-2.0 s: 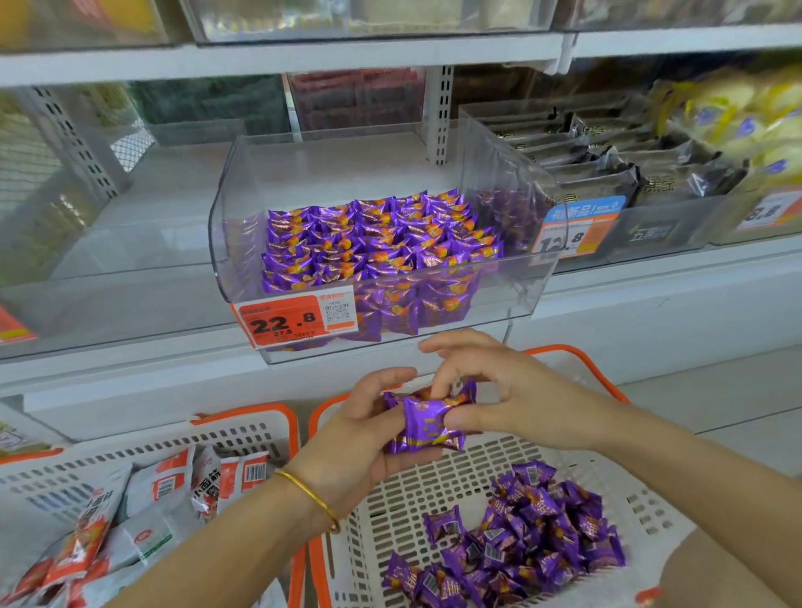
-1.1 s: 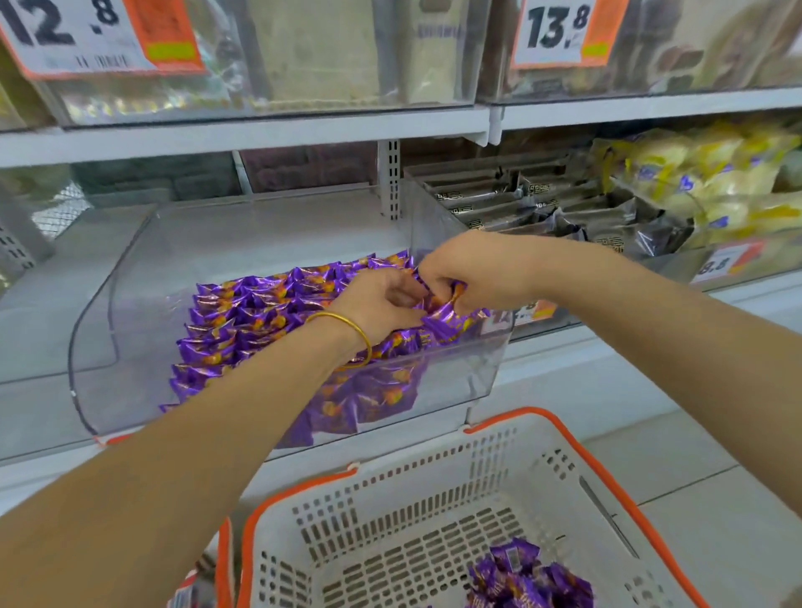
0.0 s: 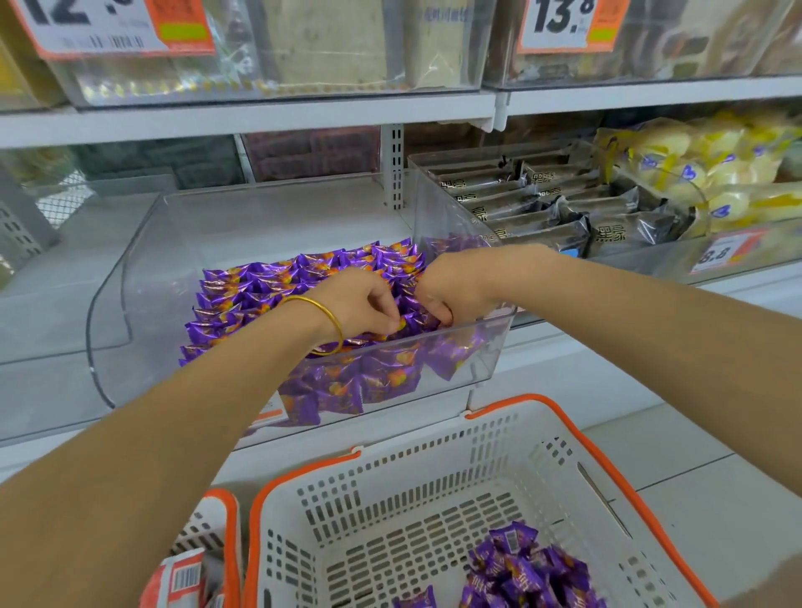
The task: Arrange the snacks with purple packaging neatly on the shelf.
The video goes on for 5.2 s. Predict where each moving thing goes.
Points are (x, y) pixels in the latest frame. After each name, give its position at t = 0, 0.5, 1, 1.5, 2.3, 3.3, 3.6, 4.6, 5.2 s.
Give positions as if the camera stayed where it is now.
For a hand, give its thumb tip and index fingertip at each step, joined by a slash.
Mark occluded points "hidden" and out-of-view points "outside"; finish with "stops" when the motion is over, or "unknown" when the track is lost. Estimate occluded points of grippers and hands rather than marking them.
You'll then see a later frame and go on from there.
bunch of purple snack packets: hidden outside outside (329, 565) outside (319, 586) (473, 350) (566, 236) (517, 257)
left hand: (396, 326)/(398, 320) (373, 592)/(383, 591) outside (348, 540)/(380, 568) (329, 548)/(356, 529) (355, 537)/(353, 487) (441, 302)/(438, 313) (476, 341)/(459, 324) (467, 322)/(462, 315)
right hand: (452, 324)/(448, 316) (470, 541)/(462, 549) outside (348, 562)/(351, 529) (334, 585)/(314, 533) (356, 563)/(354, 507) (483, 357)/(488, 317) (520, 292)/(534, 261) (488, 297)/(470, 273)

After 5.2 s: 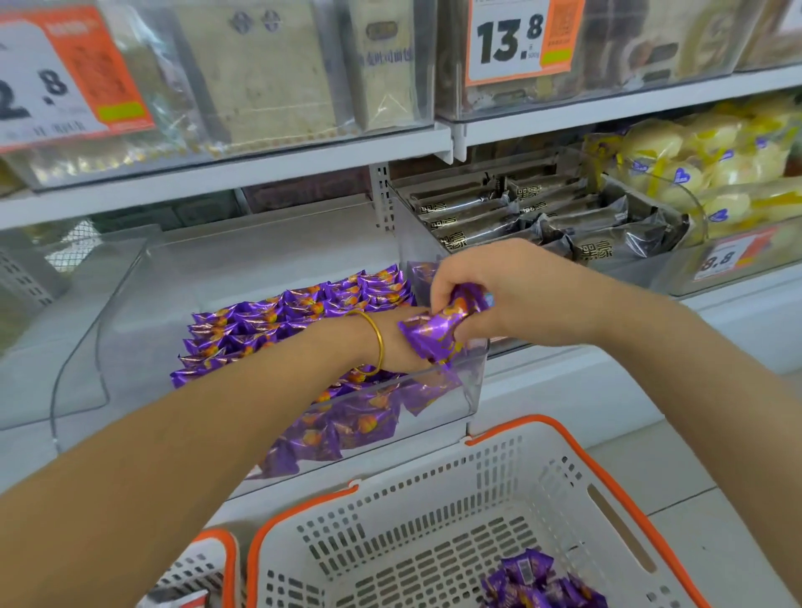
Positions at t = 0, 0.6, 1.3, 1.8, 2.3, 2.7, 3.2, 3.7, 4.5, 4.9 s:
bunch of purple snack packets: (441, 326) (435, 352) (420, 358) (420, 358) (410, 358) (433, 305) outside hidden hidden hidden
left hand: (445, 356)/(442, 348) (396, 347)/(402, 350) (405, 378)/(396, 373) (418, 387)/(401, 370) (408, 374)/(398, 368) (428, 379)/(420, 370) outside outside outside outside
right hand: (454, 339)/(432, 316) (438, 342)/(417, 337) (418, 346)/(428, 355) (407, 337)/(423, 350) (408, 345)/(426, 361) (437, 310)/(434, 296) outside outside outside outside

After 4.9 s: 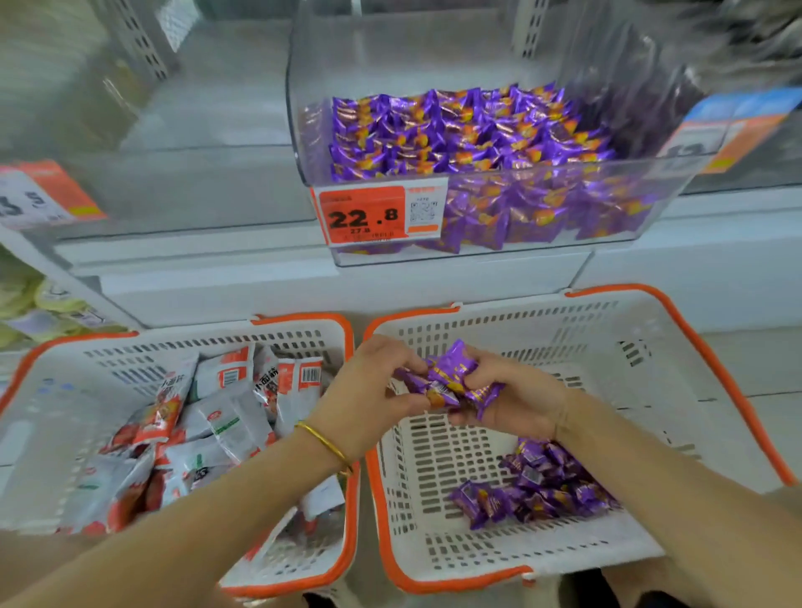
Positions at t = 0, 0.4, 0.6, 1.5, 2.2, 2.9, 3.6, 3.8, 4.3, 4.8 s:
bunch of purple snack packets: (451, 379) (450, 351) (443, 352) (340, 61) (345, 83) (356, 86) stops
bunch of purple snack packets: (482, 503) (482, 503) (482, 503) (482, 503) (482, 503) (482, 503) (485, 502) (487, 502) (492, 507) (463, 387)
left hand: (427, 401)/(425, 375) (404, 342)/(413, 340) (446, 319)/(440, 314) (317, 108)/(304, 54) (312, 111)/(295, 32) (336, 267)/(350, 245) (402, 416)/(424, 400) (410, 416)/(428, 399) (409, 415)/(428, 399) (436, 363)/(433, 366)
right hand: (463, 392)/(435, 371) (476, 373)/(452, 313) (459, 360)/(422, 311) (346, 87)/(339, 56) (349, 109)/(340, 78) (407, 281)/(398, 265) (485, 517)/(474, 483) (474, 526)/(474, 485) (492, 505)/(489, 495) (450, 382)/(466, 373)

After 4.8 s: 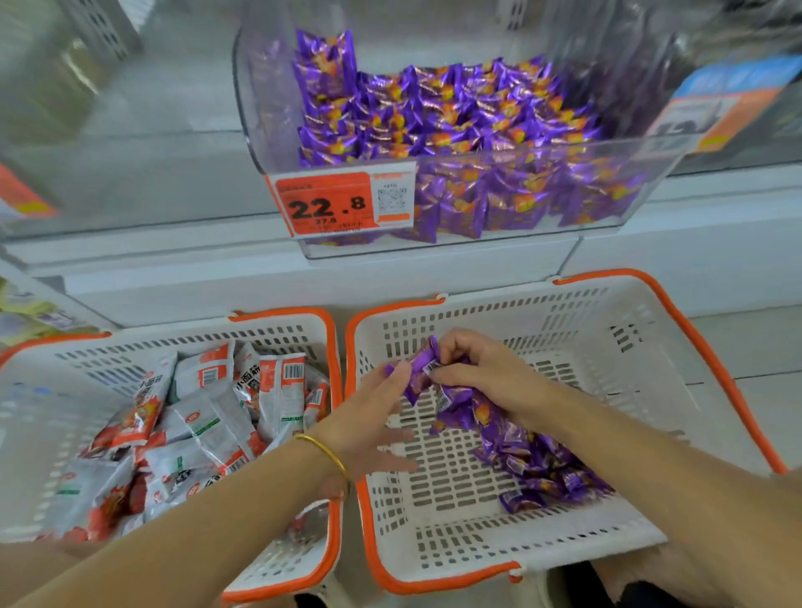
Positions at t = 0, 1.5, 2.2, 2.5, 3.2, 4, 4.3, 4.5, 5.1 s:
bunch of purple snack packets: (441, 386) (434, 341) (460, 346) (464, 347) (433, 344) (442, 325) (419, 304) (399, 178) (336, 64)
left hand: (414, 360)/(414, 362) (424, 329)/(435, 318) (438, 372)/(443, 343) (436, 370)/(449, 340) (422, 321)/(452, 316) (416, 321)/(427, 299) (410, 313)/(422, 263) (384, 196)/(388, 98) (320, 33)/(335, 13)
right hand: (432, 379)/(447, 370) (440, 359)/(424, 342) (462, 300)/(460, 267) (469, 302)/(458, 283) (456, 346)/(447, 332) (477, 309)/(480, 286) (449, 296)/(439, 248) (431, 195)/(443, 154) (353, 80)/(370, 51)

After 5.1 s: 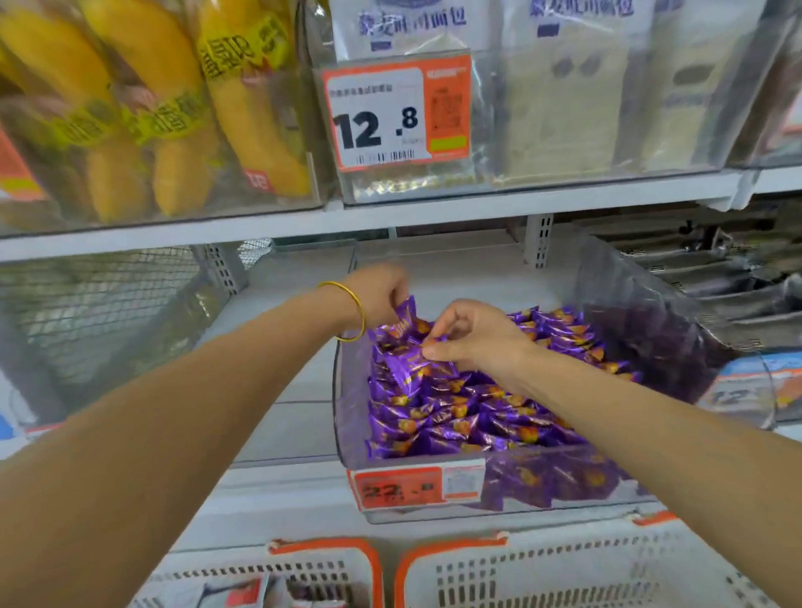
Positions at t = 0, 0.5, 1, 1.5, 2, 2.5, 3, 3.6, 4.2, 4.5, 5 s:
bunch of purple snack packets: (410, 357) (455, 340) (393, 349) (387, 376) (382, 371) (379, 370) hidden hidden (394, 376) stops
left hand: (393, 314)/(406, 303) (388, 307)/(390, 315) (318, 360)/(326, 317) (331, 405)/(343, 364) (330, 394)/(348, 361) (301, 408)/(314, 380) outside outside outside outside outside/(462, 569)
right hand: (419, 354)/(434, 336) (474, 334)/(488, 320) (400, 342)/(409, 327) (394, 365)/(394, 327) (378, 394)/(397, 341) (383, 382)/(389, 337) outside outside outside outside/(502, 606) outside

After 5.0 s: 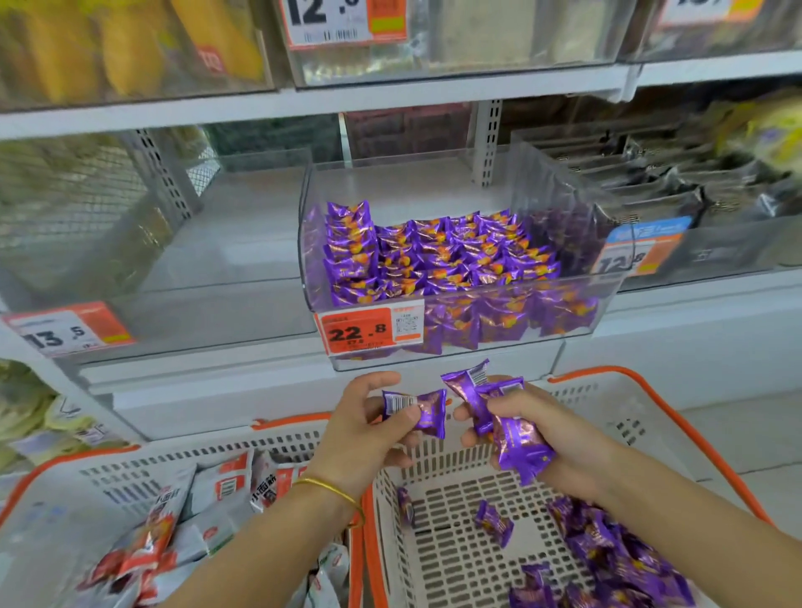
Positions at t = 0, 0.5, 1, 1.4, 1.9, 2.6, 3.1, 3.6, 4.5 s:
bunch of purple snack packets: (482, 414) (482, 406) (470, 413) (452, 428) (470, 399) (443, 412) (438, 382) (369, 226) (340, 272)
left hand: (414, 407)/(409, 381) (434, 420)/(431, 394) (426, 390)/(436, 389) (430, 394)/(440, 400) (421, 394)/(422, 370) (430, 387)/(446, 382) (439, 423)/(428, 346) (384, 264)/(358, 207) (319, 284)/(307, 250)
right hand: (476, 421)/(459, 402) (475, 416)/(465, 392) (467, 415)/(445, 380) (459, 440)/(419, 402) (484, 368)/(472, 354) (427, 421)/(434, 397) (442, 416)/(431, 321) (382, 260)/(369, 227) (344, 295)/(331, 251)

